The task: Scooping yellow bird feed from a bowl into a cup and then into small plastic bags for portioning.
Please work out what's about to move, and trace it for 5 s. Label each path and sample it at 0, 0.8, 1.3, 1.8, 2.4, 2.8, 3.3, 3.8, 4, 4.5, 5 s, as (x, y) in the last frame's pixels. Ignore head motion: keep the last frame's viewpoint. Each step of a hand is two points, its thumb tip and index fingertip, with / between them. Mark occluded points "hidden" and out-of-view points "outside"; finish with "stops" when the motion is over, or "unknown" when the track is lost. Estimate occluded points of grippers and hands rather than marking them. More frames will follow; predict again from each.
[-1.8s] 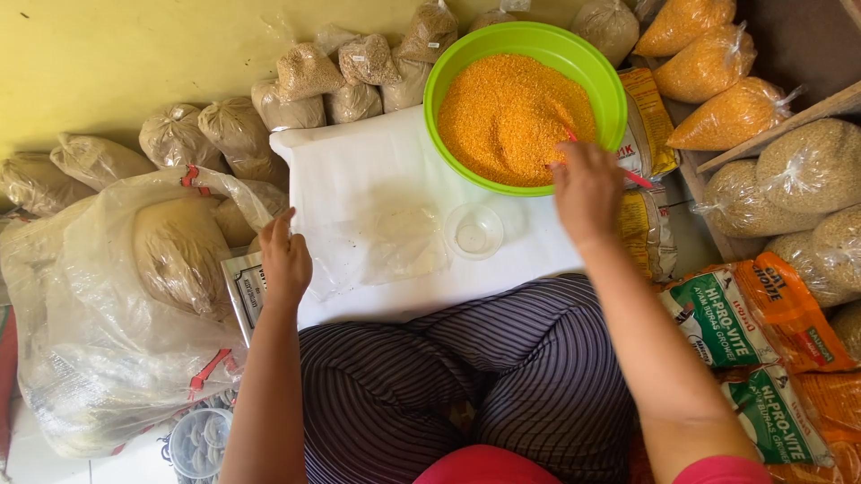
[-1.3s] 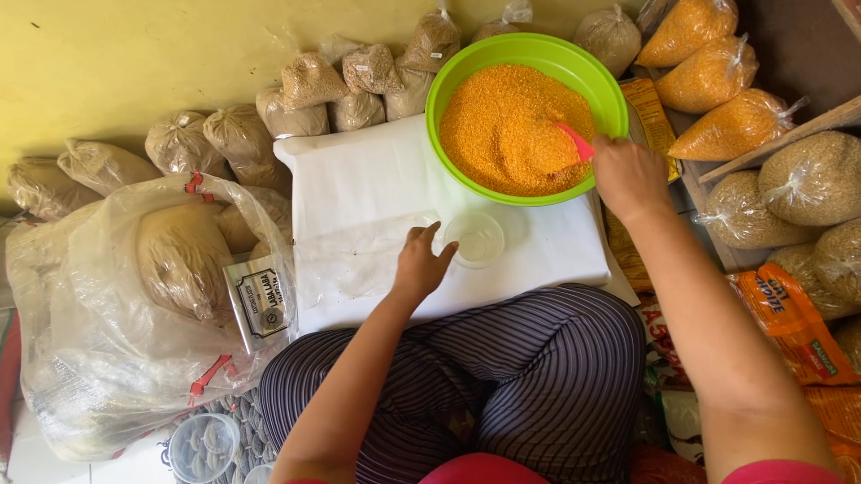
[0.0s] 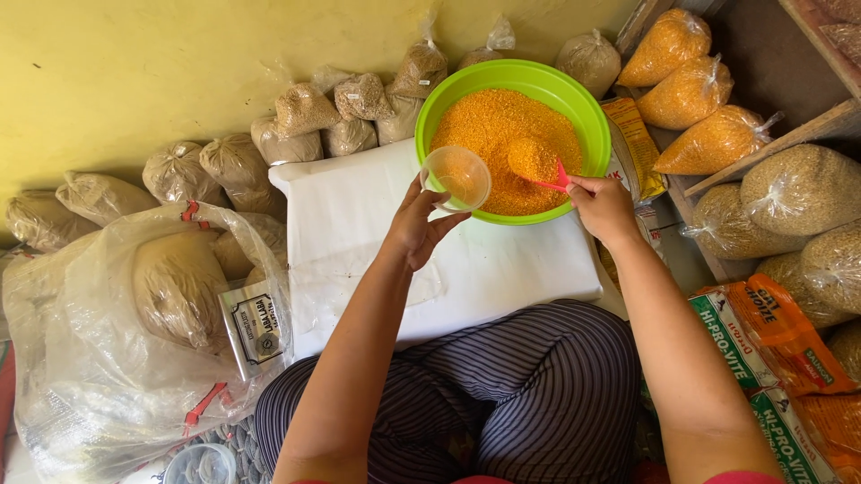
pink plastic scoop: (556, 176) (510, 172) (559, 153) (547, 180) (537, 163) (506, 168) (555, 145) (545, 183) stops
small clear plastic cup: (455, 179) (474, 174) (463, 179) (455, 184) (477, 174) (479, 170) (472, 171) (462, 228) (454, 248) stops
small clear plastic bag: (361, 280) (361, 280) (361, 280) (361, 280) (361, 280) (361, 280) (361, 280) (361, 280) (361, 280) (361, 276) (380, 270)
left hand: (441, 194)/(426, 168) (457, 186)/(443, 168) (445, 196)/(437, 173) (437, 202)/(428, 175) (459, 190)/(449, 168) (464, 186)/(457, 165) (452, 190)/(447, 165) (440, 245)/(438, 214) (419, 257)/(412, 238) (299, 301)/(282, 264) (361, 247)/(356, 245)
right hand: (572, 191)/(569, 181) (534, 187)/(525, 175) (584, 166)/(577, 155) (563, 188)/(557, 184) (570, 180)/(558, 170) (532, 185)/(526, 172) (579, 163)/(577, 148) (488, 230)/(481, 205) (480, 254)/(473, 223) (482, 260)/(477, 237) (478, 258)/(474, 232)

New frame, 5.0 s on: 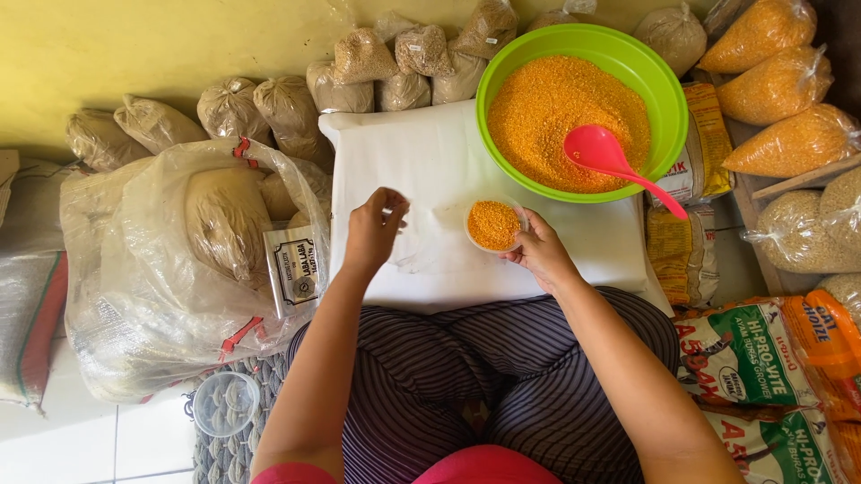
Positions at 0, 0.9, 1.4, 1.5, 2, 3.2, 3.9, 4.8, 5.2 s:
small clear plastic cup: (495, 225) (476, 177) (496, 197) (496, 198) (507, 191) (493, 143) (478, 131) (538, 163) (528, 203)
small clear plastic bag: (424, 231) (462, 229) (460, 227) (460, 227) (475, 230) (484, 209) (477, 206) (461, 180) (461, 180)
left hand: (405, 208)/(400, 205) (448, 197)/(465, 176) (454, 218)/(462, 190) (457, 218)/(463, 184) (462, 216)/(471, 164) (514, 185)/(480, 126) (487, 166)/(453, 126) (527, 171)/(477, 145) (508, 218)/(495, 188)
right hand: (519, 235)/(518, 209) (507, 208)/(495, 191) (515, 220)/(512, 195) (513, 221)/(515, 195) (526, 208)/(529, 166) (503, 147)/(505, 111) (474, 173)/(466, 110) (573, 171)/(562, 152) (613, 179)/(622, 176)

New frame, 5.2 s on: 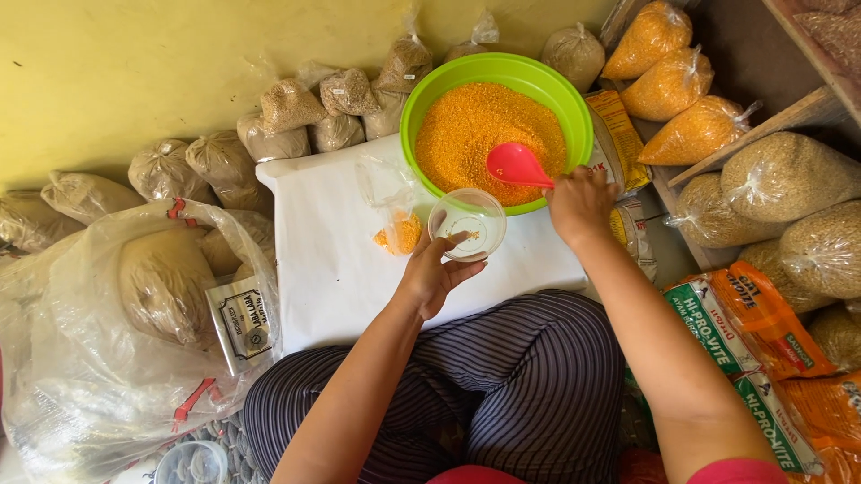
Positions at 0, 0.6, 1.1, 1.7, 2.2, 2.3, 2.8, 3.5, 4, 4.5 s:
pink plastic scoop: (531, 172) (525, 172) (549, 162) (523, 174) (553, 140) (569, 148) (548, 173) (530, 164) (543, 133) (531, 165)
small clear plastic cup: (467, 225) (484, 232) (483, 203) (489, 177) (479, 178) (475, 181) (473, 190) (489, 165) (486, 165) (492, 173)
left hand: (449, 243)/(436, 214) (466, 243)/(455, 221) (462, 208)/(454, 194) (468, 180)/(460, 173) (459, 185)/(448, 174) (456, 188)/(444, 176) (454, 197)/(443, 182) (472, 171)/(461, 161) (464, 175)/(456, 164) (470, 180)/(461, 166)
right hand: (546, 189)/(556, 184) (540, 183)/(534, 188) (568, 179)/(566, 170) (560, 190)/(547, 183) (584, 159)/(573, 149) (596, 165)/(587, 154) (570, 186)/(566, 183) (556, 178)/(550, 173) (569, 157)/(562, 145) (518, 170)/(509, 157)

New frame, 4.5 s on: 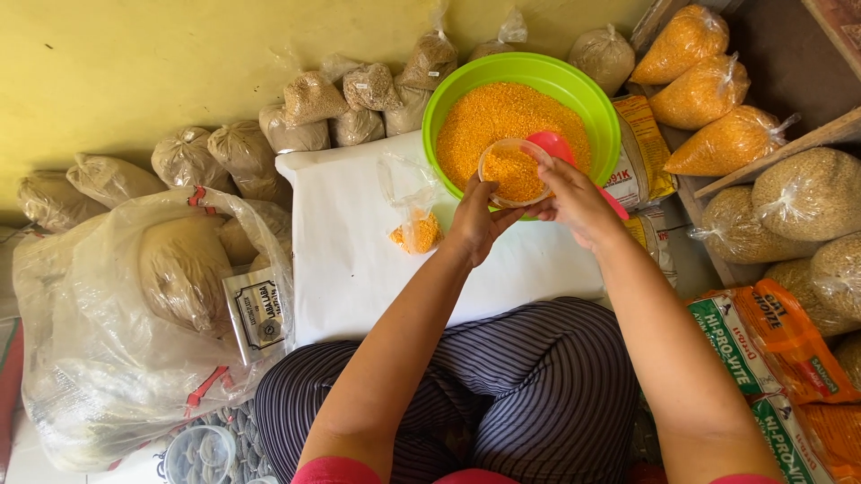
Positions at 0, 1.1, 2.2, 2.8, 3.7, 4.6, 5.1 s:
pink plastic scoop: (558, 153) (558, 153) (558, 153) (558, 153) (558, 153) (561, 170) (547, 174)
small clear plastic cup: (515, 172) (428, 180) (422, 168) (415, 148) (494, 138) (495, 229) (497, 226)
small clear plastic bag: (410, 210) (415, 230) (421, 228) (422, 231) (420, 211) stops
left hand: (493, 178)/(484, 164) (387, 207)/(402, 177) (413, 202)/(407, 146) (403, 187)/(397, 145) (416, 169)/(389, 142) (477, 236)/(467, 213) (481, 226)/(470, 205)
right hand: (542, 170)/(533, 157) (456, 192)/(449, 158) (428, 161)/(437, 134) (404, 175)/(406, 129) (533, 144)/(522, 128) (589, 186)/(591, 176) (566, 184)/(559, 186)

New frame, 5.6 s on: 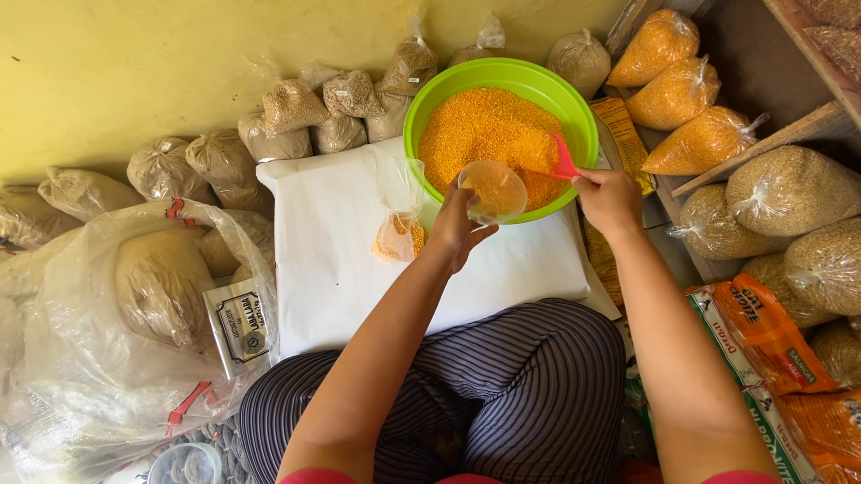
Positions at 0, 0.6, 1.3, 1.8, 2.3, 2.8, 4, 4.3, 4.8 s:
pink plastic scoop: (558, 161) (519, 164) (527, 174) (552, 154) (511, 157) (530, 166) stops
small clear plastic cup: (491, 192) (488, 170) (472, 183) (481, 174) (480, 164) (486, 172) (415, 162) (406, 168) (395, 167)
left hand: (470, 186)/(462, 174) (464, 172)/(457, 161) (451, 188)/(442, 169) (460, 179)/(450, 160) (459, 169)/(451, 153) (462, 177)/(455, 161) (365, 199)/(377, 158) (375, 200)/(376, 150) (383, 200)/(380, 148)
right hand: (578, 183)/(575, 175) (550, 187)/(534, 174) (551, 181)/(542, 182) (579, 172)/(572, 163) (537, 180)/(526, 169) (542, 159)/(537, 153) (437, 159)/(434, 122) (419, 171)/(419, 130) (385, 179)/(390, 134)

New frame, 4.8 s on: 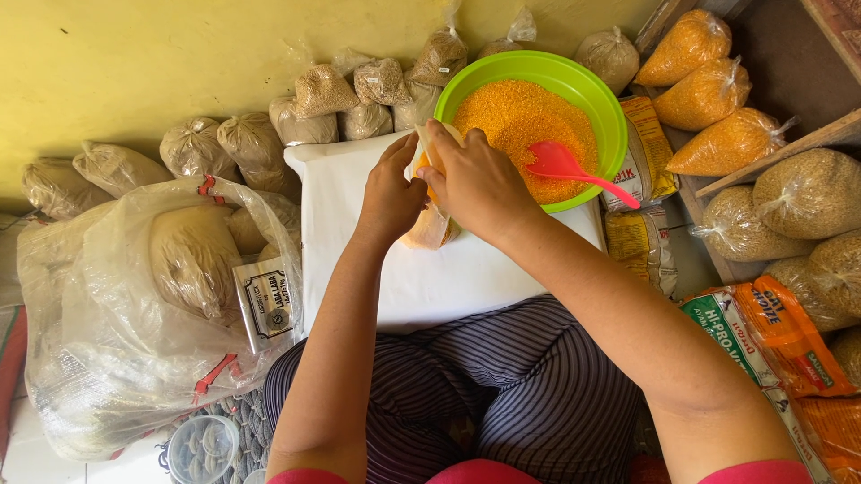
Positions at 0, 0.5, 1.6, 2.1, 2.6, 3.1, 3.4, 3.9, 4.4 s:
pink plastic scoop: (566, 167) (566, 167) (566, 168) (552, 172) (586, 163) (549, 171) (582, 149) (555, 179) (590, 158)
small clear plastic cup: (436, 155) (443, 143) (524, 230) (520, 222) (523, 192) (516, 172) stops
left hand: (419, 187)/(419, 136) (408, 187)/(410, 139) (509, 240)/(495, 216) (506, 227)/(493, 208) (509, 190)/(494, 179) (499, 174)/(488, 163) (490, 183)/(481, 170) (489, 185)/(474, 170) (497, 178)/(480, 167)
right hand: (426, 165)/(433, 122) (438, 165)/(436, 116) (588, 185)/(587, 185) (570, 181)/(563, 191) (609, 181)/(607, 175) (576, 195)/(573, 184) (600, 174)/(601, 158) (570, 186)/(565, 192) (614, 176)/(612, 172)

